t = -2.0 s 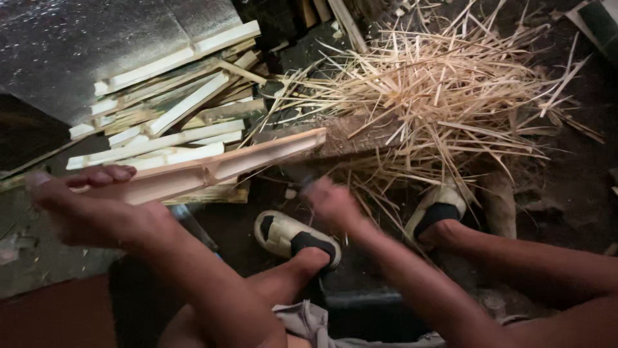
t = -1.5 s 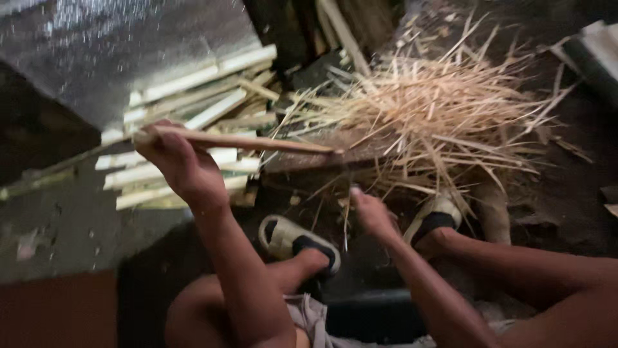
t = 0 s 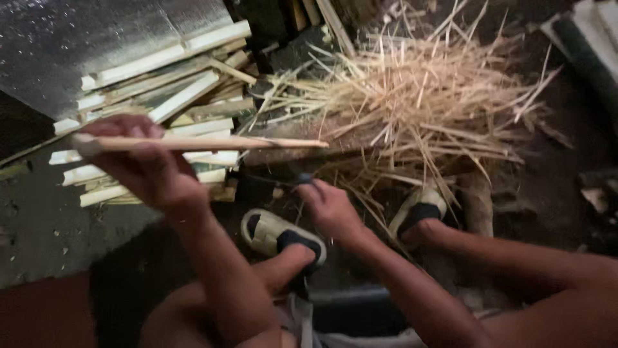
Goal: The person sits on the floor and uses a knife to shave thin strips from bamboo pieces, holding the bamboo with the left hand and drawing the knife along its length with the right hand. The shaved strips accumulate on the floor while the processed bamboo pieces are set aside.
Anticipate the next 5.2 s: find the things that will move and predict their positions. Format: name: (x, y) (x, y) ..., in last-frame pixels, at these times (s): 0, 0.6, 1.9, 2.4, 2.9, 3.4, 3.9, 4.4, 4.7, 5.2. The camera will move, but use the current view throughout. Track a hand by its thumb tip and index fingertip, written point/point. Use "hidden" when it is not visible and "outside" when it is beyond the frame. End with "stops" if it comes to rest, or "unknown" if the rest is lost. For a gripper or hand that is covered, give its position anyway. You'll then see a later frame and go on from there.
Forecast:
long knife with dark handle: (268, 180) (333, 159) (290, 164) (323, 152) (324, 154) (334, 162) (319, 165) (328, 149) (337, 150) (348, 144)
split bamboo slat: (203, 143) (183, 138) (181, 129) (180, 128) (176, 134) (174, 139) (180, 155) (158, 145) (136, 176) (134, 145)
left hand: (150, 143)/(102, 127) (107, 131)/(83, 119) (142, 127)/(106, 124) (109, 133)/(63, 129) (107, 132)/(68, 127) (98, 140)/(46, 146) (99, 153)/(40, 173) (252, 139)/(254, 142) (194, 157)/(186, 176) (175, 142)/(153, 149)
right hand: (304, 189)/(304, 189) (337, 166)/(346, 180) (314, 193)/(320, 198) (329, 167)/(337, 176) (336, 170)/(341, 174) (341, 174)/(345, 190) (337, 184)/(341, 190) (354, 180)/(360, 190) (357, 182)/(358, 192) (365, 184)/(366, 199)

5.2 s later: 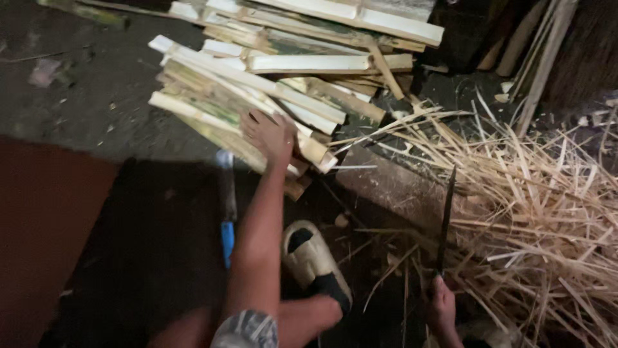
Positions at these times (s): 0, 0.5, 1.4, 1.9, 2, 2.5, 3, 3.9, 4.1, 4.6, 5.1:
long knife with dark handle: (446, 222) (450, 236) (444, 227) (443, 231) (436, 224) (426, 188) (440, 206) (428, 225) (429, 234) (434, 298) (405, 236)
split bamboo slat: (241, 104) (232, 120) (232, 120) (232, 120) (232, 120) (232, 120) (232, 120) (232, 120) (232, 120) (232, 120) hidden
split bamboo slat with protruding node: (301, 64) (301, 64) (301, 64) (282, 82) (268, 63) (369, 35) (449, 168) (531, 284) outside hidden hidden
left hand: (276, 115)/(252, 110) (290, 118)/(292, 112) (279, 125)/(276, 117) (270, 79)/(268, 83) (267, 56)/(269, 59) (384, 58)/(376, 43) outside (490, 131)/(482, 82) (375, 242)/(347, 222) outside outside
right hand: (439, 278)/(429, 292) (438, 277)/(427, 291) (429, 268)/(423, 288) (428, 267)/(416, 280) (425, 268)/(414, 279) (402, 234)/(413, 224) (433, 270)/(440, 267) (415, 261)/(420, 269) (423, 281)/(430, 281) outside/(436, 345) outside

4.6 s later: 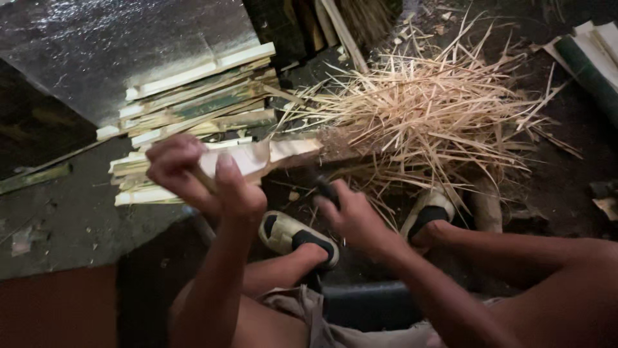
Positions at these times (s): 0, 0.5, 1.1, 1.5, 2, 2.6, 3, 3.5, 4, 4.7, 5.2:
long knife with dark handle: (307, 166) (250, 130) (280, 172) (295, 166) (306, 142) (303, 141) (312, 149) (332, 163) (261, 125) (298, 163) (311, 150)
split bamboo slat with protruding node: (251, 158) (252, 144) (254, 151) (247, 144) (220, 131) (226, 127) (227, 130) (236, 135) (312, 144) (311, 134) (272, 135)
left hand: (220, 156)/(193, 157) (217, 162)/(188, 162) (207, 156)/(178, 157) (198, 152)/(170, 148) (158, 129)/(152, 115) (119, 120)/(137, 117) (131, 124)/(138, 122) (134, 131)/(152, 126) (258, 175)/(246, 163) (243, 173)/(227, 162) (182, 159)/(182, 147)
right hand: (320, 203)/(328, 194) (305, 203)/(312, 193) (310, 201)/(323, 190) (316, 192)/(323, 183) (328, 177)/(337, 171) (323, 184)/(327, 177) (333, 190)/(338, 184) (347, 194)/(352, 193) (310, 197)/(319, 189) (319, 204)/(321, 185) (328, 186)/(330, 175)

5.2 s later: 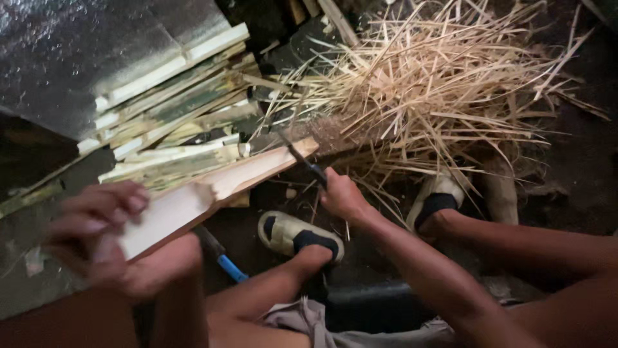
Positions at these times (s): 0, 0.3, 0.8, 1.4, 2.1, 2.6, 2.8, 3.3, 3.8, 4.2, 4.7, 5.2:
long knife with dark handle: (295, 153) (307, 160) (311, 156) (386, 134) (263, 205) (244, 180) (249, 213) (299, 161) (213, 162) (333, 174) (253, 198) (183, 195)
split bamboo slat with protruding node: (208, 193) (196, 194) (189, 188) (166, 184) (203, 224) (197, 221) (189, 215) (161, 193) (174, 184) (177, 193) (195, 204) (182, 197)
left hand: (93, 246)/(98, 225) (101, 249)/(87, 236) (99, 235)/(77, 229) (5, 226)/(55, 189) (131, 248)/(153, 236) (101, 243)/(136, 235) (82, 245)/(125, 235) (25, 206)/(83, 206) (7, 234)/(83, 219) (12, 229)/(79, 215) (52, 254)/(120, 235) (29, 248)/(94, 236)
right hand: (318, 192)/(320, 179) (318, 193)/(319, 181) (332, 184)/(337, 173) (379, 179)/(383, 174) (297, 244)/(305, 238) (282, 224)/(295, 229) (281, 244)/(290, 238) (307, 179)/(321, 186) (299, 217)/(311, 208) (342, 188)/(347, 194) (275, 232)/(283, 232) (274, 240)/(282, 230)

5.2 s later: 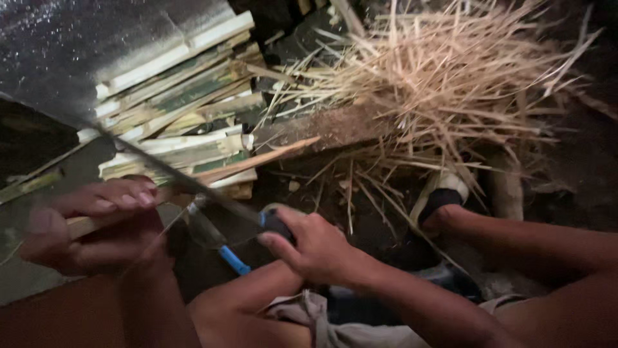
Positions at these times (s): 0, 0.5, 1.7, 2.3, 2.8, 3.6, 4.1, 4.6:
long knife with dark handle: (188, 184) (296, 152) (310, 163) (309, 167) (317, 152) (336, 156) (219, 152) (226, 154)
split bamboo slat with protruding node: (188, 186) (177, 181) (160, 188) (174, 188) (159, 180) (225, 164) (238, 182) (229, 198)
left hand: (39, 232)/(102, 221) (15, 238)/(87, 218) outside/(58, 230) (23, 218)/(73, 203) outside/(38, 187) (156, 164)/(140, 154) (184, 196)/(150, 193) (189, 217)/(160, 212)
right hand: (279, 228)/(286, 220) (309, 176)/(316, 178) (328, 167)/(336, 176) (312, 175)/(324, 184) (327, 167)/(337, 175) (343, 173)/(349, 191) (295, 231)/(310, 231) (314, 230)/(326, 232)

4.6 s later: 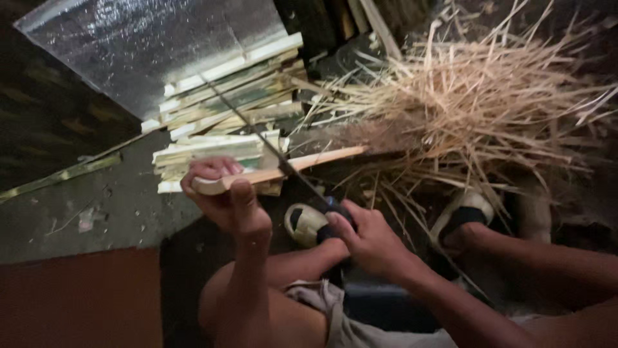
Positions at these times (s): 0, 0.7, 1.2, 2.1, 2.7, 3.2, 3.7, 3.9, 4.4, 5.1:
long knife with dark handle: (266, 143) (297, 163) (358, 154) (300, 145) (305, 145) (344, 150) (337, 157) (341, 166) (365, 155) (406, 174)
split bamboo slat with protruding node: (270, 173) (247, 157) (233, 158) (267, 171) (253, 168) (232, 151) (231, 128) (232, 129) (253, 137) (221, 121)
left hand: (239, 182)/(214, 178) (195, 170)/(179, 171) (156, 162)/(158, 166) (222, 174)/(203, 177) (197, 172)/(190, 180) (166, 149)/(157, 151) (169, 108)/(138, 97) (164, 107)/(149, 103) (190, 135)/(185, 126) (268, 116)/(273, 128)
right hand: (336, 220)/(345, 226) (331, 196)/(341, 196) (360, 173)/(362, 179) (331, 197)/(343, 205) (334, 192)/(345, 197) (349, 168)/(354, 182) (349, 177)/(357, 191) (354, 177)/(357, 187) (389, 185)/(395, 196) (404, 191)/(407, 201)

